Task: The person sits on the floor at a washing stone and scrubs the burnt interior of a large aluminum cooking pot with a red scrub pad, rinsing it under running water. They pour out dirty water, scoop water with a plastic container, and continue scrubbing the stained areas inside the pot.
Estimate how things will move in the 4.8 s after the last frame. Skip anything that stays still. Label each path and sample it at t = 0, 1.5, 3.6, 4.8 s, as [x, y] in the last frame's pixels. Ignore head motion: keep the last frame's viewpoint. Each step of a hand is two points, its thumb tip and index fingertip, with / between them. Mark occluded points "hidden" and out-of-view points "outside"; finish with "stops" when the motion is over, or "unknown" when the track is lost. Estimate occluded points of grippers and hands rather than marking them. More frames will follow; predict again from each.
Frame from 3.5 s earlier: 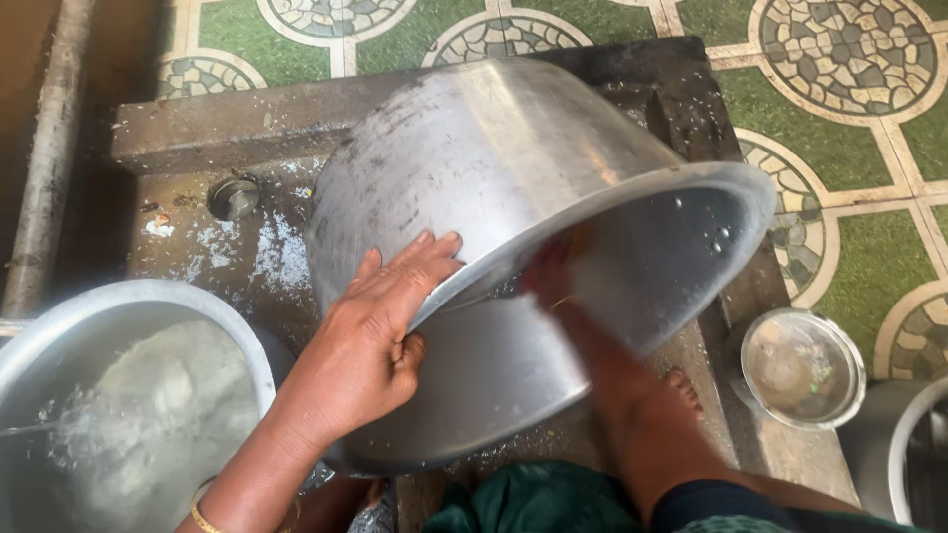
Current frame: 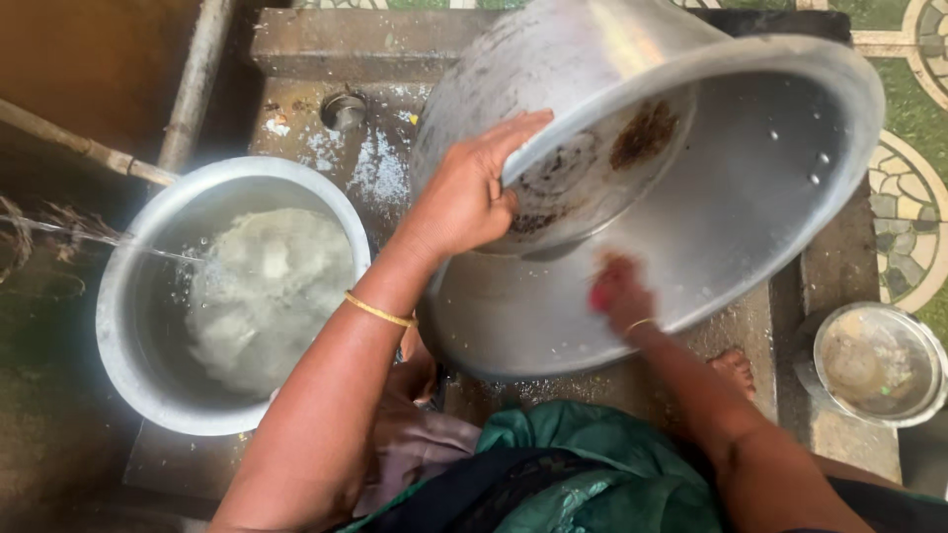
large aluminum cooking pot: [637, 178] [634, 185] [600, 162] [637, 168]
red scrub pad with steel wool: [609, 284] [499, 300] [663, 194] [751, 103]
left hand: [498, 190]/[549, 121] [585, 175]/[601, 107] [462, 184]/[486, 90] [510, 152]/[560, 66]
right hand: [598, 304]/[600, 264] [453, 349]/[491, 262] [671, 200]/[657, 180] [778, 153]/[755, 130]

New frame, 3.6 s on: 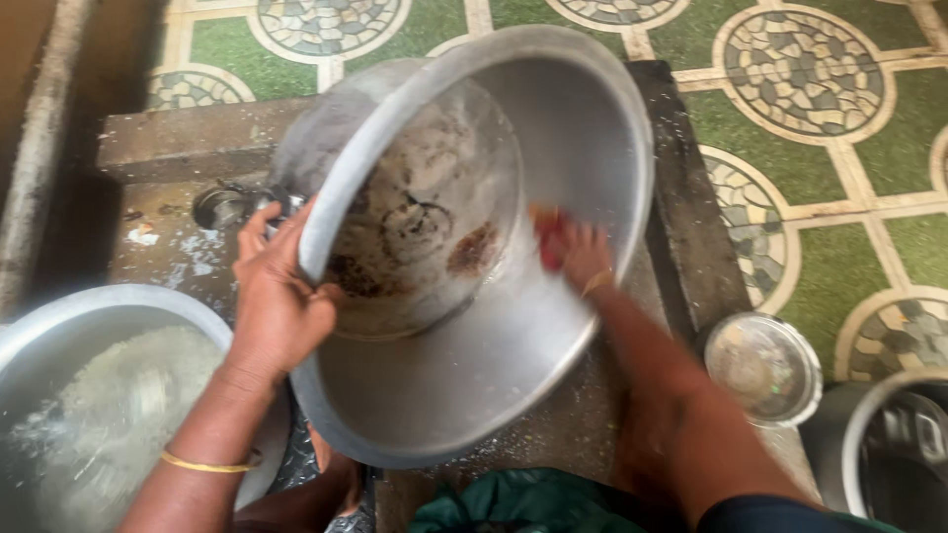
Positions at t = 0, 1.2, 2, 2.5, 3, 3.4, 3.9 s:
large aluminum cooking pot: [462, 244] [497, 245] [499, 262] [493, 261] [491, 259] [494, 258] [502, 243]
red scrub pad with steel wool: [551, 240] [602, 153] [623, 210] [636, 243] [619, 240] [576, 144] [570, 253]
left hand: [325, 292]/[327, 197] [368, 253]/[397, 165] [387, 277]/[424, 198] [389, 295]/[425, 215] [389, 300]/[424, 217] [381, 303]/[423, 230] [362, 311]/[412, 226]
right hand: [559, 245]/[543, 228] [635, 193]/[611, 176] [388, 283]/[376, 261] [654, 205]/[633, 212] [647, 207]/[627, 212] [598, 110]/[583, 113] [600, 216]/[576, 226]

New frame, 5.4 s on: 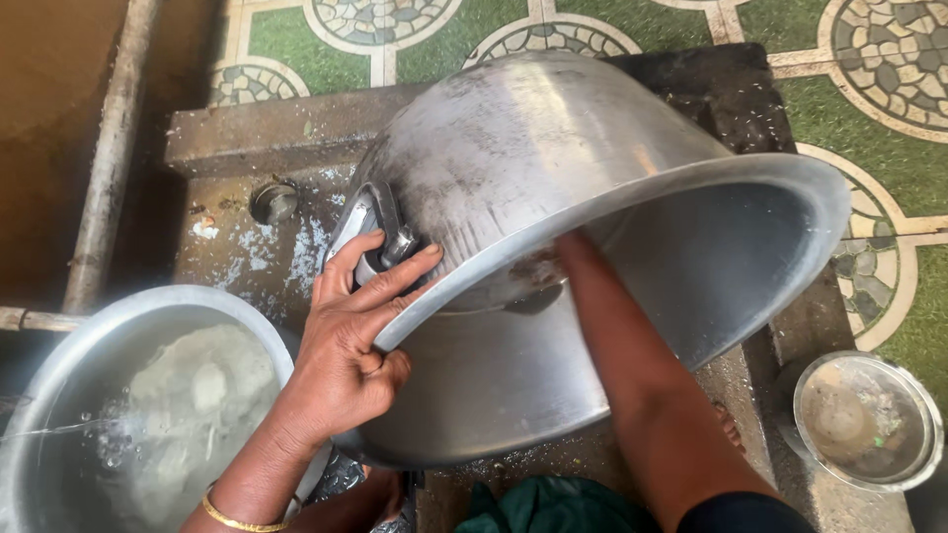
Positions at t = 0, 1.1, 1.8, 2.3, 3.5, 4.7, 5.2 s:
large aluminum cooking pot: [570, 255] [573, 246] [552, 296] [541, 294] [547, 280] [533, 321] [453, 319]
red scrub pad with steel wool: hidden [529, 321] [453, 316] [725, 54] [434, 368] [472, 375] [426, 296]
left hand: [389, 361]/[447, 285] [413, 362]/[471, 284] [455, 271]/[456, 212] [410, 303]/[438, 210] [432, 309]/[455, 221] [491, 362]/[451, 238] [405, 338]/[384, 241]
right hand: [529, 160]/[538, 149] [497, 349]/[525, 293] [420, 346]/[447, 285] [710, 63]/[739, 17] [431, 360]/[429, 329] [433, 439]/[437, 358] [405, 445]/[428, 316]

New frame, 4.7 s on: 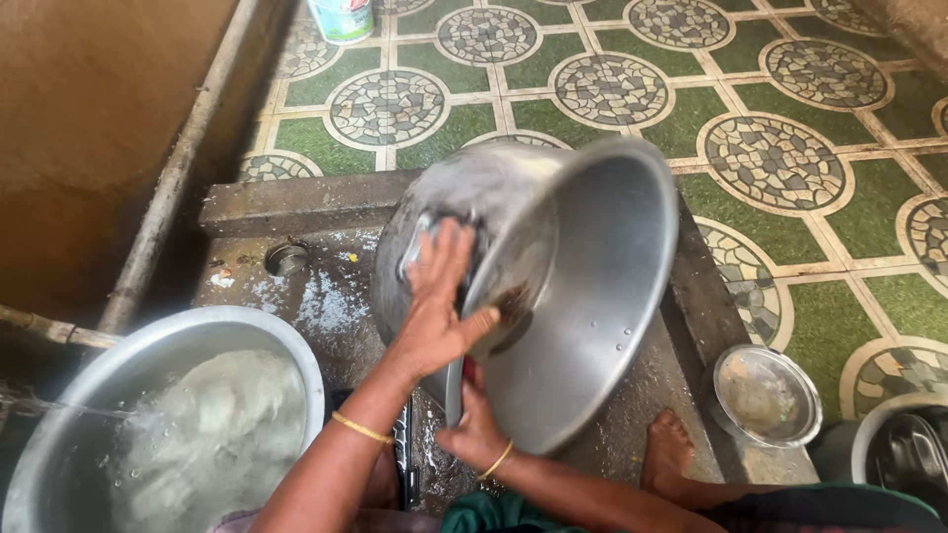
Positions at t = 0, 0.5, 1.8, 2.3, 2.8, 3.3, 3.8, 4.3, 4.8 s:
large aluminum cooking pot: [521, 289] [466, 297] [515, 282] [517, 279] [505, 282] [508, 288] [528, 274] [526, 274] [518, 259]
red scrub pad with steel wool: [470, 372] [445, 286] [596, 243] [501, 381] [578, 202] [548, 199] hidden hidden hidden
left hand: [494, 319]/[467, 237] [442, 290]/[417, 248] [444, 297]/[464, 219] [442, 289]/[459, 221] [424, 300]/[434, 229] [438, 311]/[454, 232] [451, 331]/[491, 253] [432, 332]/[465, 254] [431, 337]/[469, 257]
right hand: [438, 427]/[441, 358] [429, 396]/[443, 306] [606, 266]/[597, 244] [498, 416]/[479, 372] [583, 200]/[574, 195] [562, 180]/[552, 177] [450, 251]/[472, 221] [402, 310]/[430, 294] [536, 253]/[545, 232]

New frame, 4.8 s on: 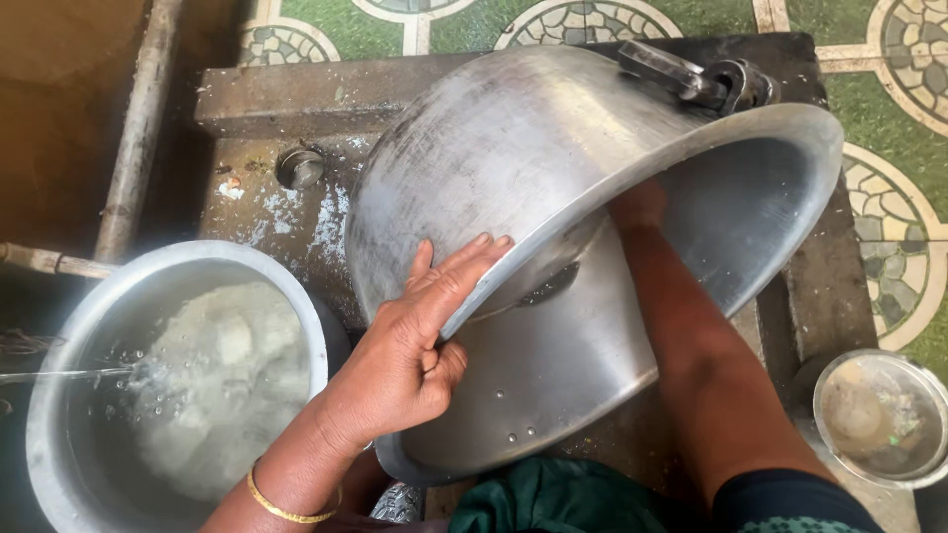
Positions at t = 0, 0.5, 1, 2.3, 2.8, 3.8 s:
large aluminum cooking pot: [578, 255] [594, 284] [574, 306] [548, 312] [542, 312] [546, 284]
red scrub pad with steel wool: hidden hidden [629, 316] [486, 309] [762, 122] [681, 383]
left hand: [437, 354]/[498, 250] [477, 355]/[549, 258] [464, 339]/[520, 250] [463, 252]/[503, 207] [467, 305]/[491, 226] [383, 257]/[395, 192]
right hand: [601, 176]/[618, 147] [424, 339]/[420, 315] [656, 277]/[638, 279] [466, 337]/[473, 292] [755, 86]/[764, 101] [672, 372]/[687, 371]

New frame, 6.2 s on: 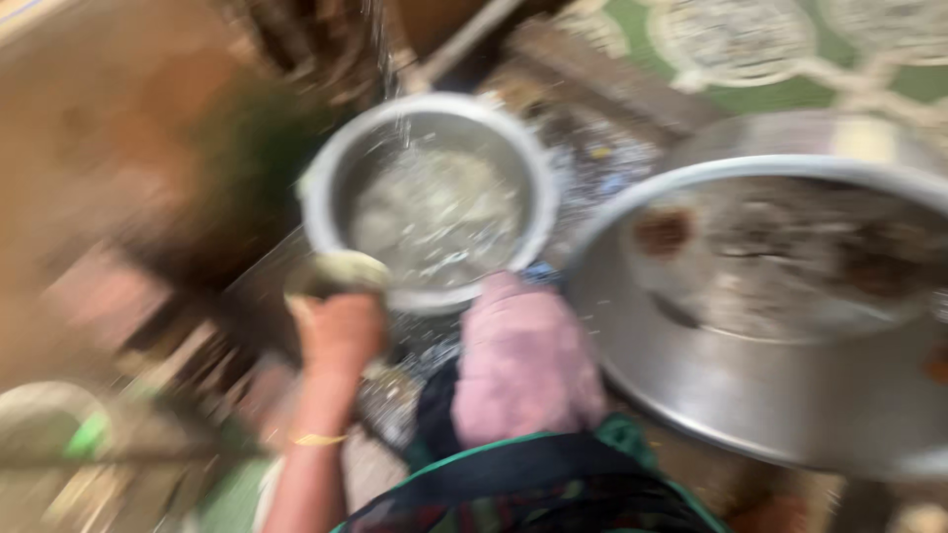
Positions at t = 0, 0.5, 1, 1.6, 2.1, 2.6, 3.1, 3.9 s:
large aluminum cooking pot: hidden [777, 301] [770, 297] [753, 278] [764, 275] [762, 273] [776, 276] [768, 273]
red scrub pad with steel wool: hidden outside [943, 294] [891, 225] [912, 260] [907, 263] [902, 266] [880, 266]
white plastic mug: [338, 293] [459, 229] [445, 220] [710, 268] [741, 291] [814, 279] [638, 322] [596, 248]
left hand: [359, 324]/[360, 331] [418, 214]/[417, 232] [449, 220]/[435, 198] [696, 231]/[677, 218] [746, 272]/[756, 265] [870, 255]/[873, 244] [649, 305]/[639, 292] [589, 213]/[583, 211]

